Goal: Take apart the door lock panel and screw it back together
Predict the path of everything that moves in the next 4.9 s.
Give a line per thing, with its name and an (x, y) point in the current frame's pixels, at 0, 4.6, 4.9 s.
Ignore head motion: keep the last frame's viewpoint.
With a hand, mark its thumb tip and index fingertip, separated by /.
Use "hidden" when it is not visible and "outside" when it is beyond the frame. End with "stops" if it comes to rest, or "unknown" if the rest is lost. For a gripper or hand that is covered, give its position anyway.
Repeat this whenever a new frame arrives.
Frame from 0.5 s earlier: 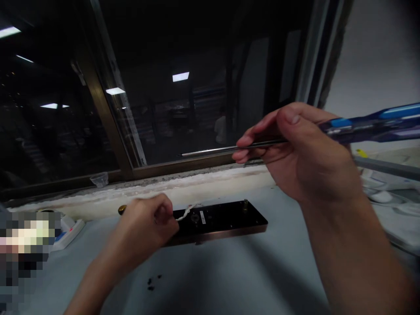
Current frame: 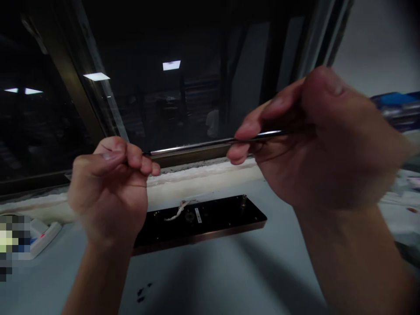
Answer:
left hand: (118, 152)/(115, 162) (145, 142)/(146, 153) (145, 144)/(145, 151)

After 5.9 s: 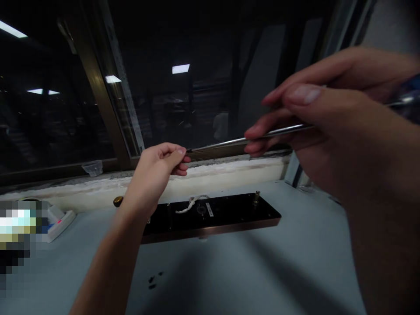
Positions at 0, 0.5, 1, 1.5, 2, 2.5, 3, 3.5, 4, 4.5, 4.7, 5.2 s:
blue-handled screwdriver: hidden (245, 143) (220, 152) (205, 151) (206, 153) (210, 157) (209, 155) (212, 153) stops
small black screw: (188, 151) (211, 202) hidden hidden hidden hidden hidden hidden hidden hidden hidden hidden
left hand: (189, 149)/(188, 155) (209, 210)/(206, 215) (202, 218)/(202, 221) (200, 218)/(200, 220) (216, 208)/(201, 211) (207, 213)/(208, 216) (216, 214)/(205, 215) (214, 212)/(203, 212) (210, 210)/(212, 211) (215, 210)/(203, 209) (216, 211)/(201, 211) (214, 213)/(210, 213)
right hand: (275, 87)/(285, 96) (213, 153)/(217, 157) (195, 167)/(200, 172) (198, 182)/(199, 180) (193, 177)/(205, 179) (204, 186)/(199, 187) (199, 183)/(200, 185) (206, 182)/(199, 177) (203, 182)/(201, 181) (207, 185)/(196, 179) (205, 183)/(205, 187) (204, 183)/(201, 190)

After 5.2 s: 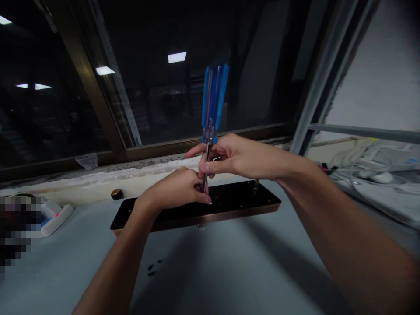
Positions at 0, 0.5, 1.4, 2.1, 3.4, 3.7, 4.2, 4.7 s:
blue-handled screwdriver: (210, 138) (209, 138) (233, 104) hidden hidden hidden hidden hidden
small black screw: hidden hidden hidden hidden (111, 47) (131, 73) (133, 84) (151, 108)
left hand: (211, 201)/(208, 201) (207, 200)/(211, 201) (191, 198)/(194, 190) (146, 268)/(158, 269) (104, 59)/(102, 31) (127, 82)/(129, 68) (127, 94)/(132, 79) (146, 114)/(152, 106)
right hand: (200, 170)/(197, 177) (201, 169)/(202, 173) (207, 143)/(215, 143) unknown

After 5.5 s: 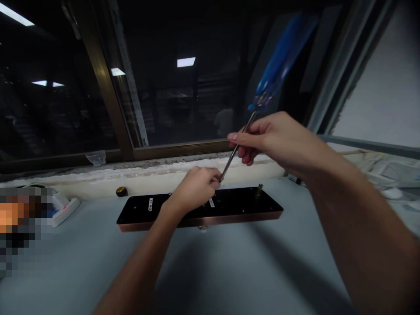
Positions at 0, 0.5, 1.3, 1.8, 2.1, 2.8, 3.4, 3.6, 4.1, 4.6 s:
blue-handled screwdriver: (257, 108) (232, 134) (223, 138) (223, 140) (226, 140) (288, 98) (268, 106) (277, 104) (267, 111) (259, 114)
left hand: (216, 184)/(223, 186) (213, 193)/(219, 195) (208, 189)/(217, 192) (206, 176)/(217, 178) (196, 160)/(205, 161) (197, 175)/(205, 176) (209, 199)/(213, 195) (184, 225)/(196, 226) (153, 259)/(171, 260) (155, 257)/(169, 262)
right hand: (225, 140)/(237, 153) (213, 157)/(222, 163) (208, 160)/(228, 166) (212, 166)/(218, 166) (207, 153)/(227, 164) (250, 106)/(256, 131) (237, 116)/(244, 140) (246, 112)/(252, 136) (241, 119)/(247, 142) (233, 123)/(241, 145)

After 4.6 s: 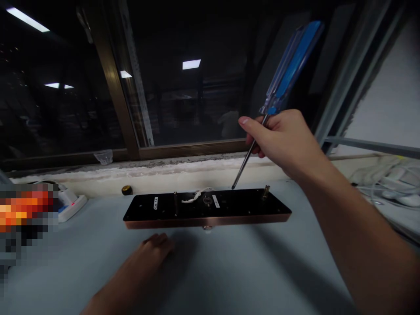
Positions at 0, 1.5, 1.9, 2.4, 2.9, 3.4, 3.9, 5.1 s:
blue-handled screwdriver: (268, 113) (321, 88) (407, 53) outside outside outside hidden hidden
small black screw: hidden (276, 226) (276, 226) hidden hidden hidden hidden (206, 137)
left hand: (160, 254)/(174, 260) (210, 135)/(219, 135) (278, 276)/(266, 243) (266, 236)/(265, 223) (270, 252)/(272, 243) (272, 255)/(275, 242) (241, 153)/(250, 149) (200, 137)/(196, 131)
right hand: (240, 122)/(248, 144) (290, 74)/(275, 119) (364, 42)/(319, 103) (400, 23)/(324, 106) (399, 26)/(326, 112) (389, 24)/(325, 105) unknown

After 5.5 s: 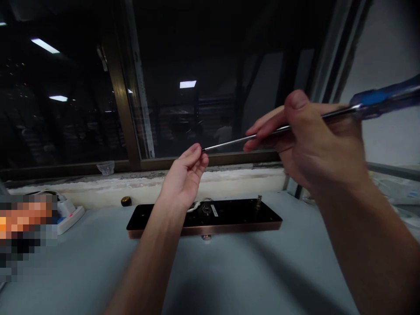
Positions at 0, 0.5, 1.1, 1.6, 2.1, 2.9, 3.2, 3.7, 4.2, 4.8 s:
blue-handled screwdriver: (345, 111) (298, 116) (269, 129) (246, 153) (254, 155) (250, 156) (254, 157) (249, 156) (250, 157) (253, 156)
left hand: (198, 150)/(197, 145) (200, 148)/(203, 142) (242, 201)/(251, 180) (250, 217)/(250, 205) (246, 219)/(249, 213) (237, 237)/(232, 201) (237, 238)/(233, 204) (234, 234)/(228, 198) (235, 234)/(230, 200) (236, 235)/(231, 201)
right hand: (292, 88)/(265, 133) (260, 123)/(258, 123) (244, 156)/(249, 157) (237, 181)/(240, 179) (244, 185)/(247, 187) (238, 182)/(251, 184) (247, 189)/(244, 190) (235, 183)/(241, 182) (235, 181)/(251, 181) (244, 186)/(251, 181)

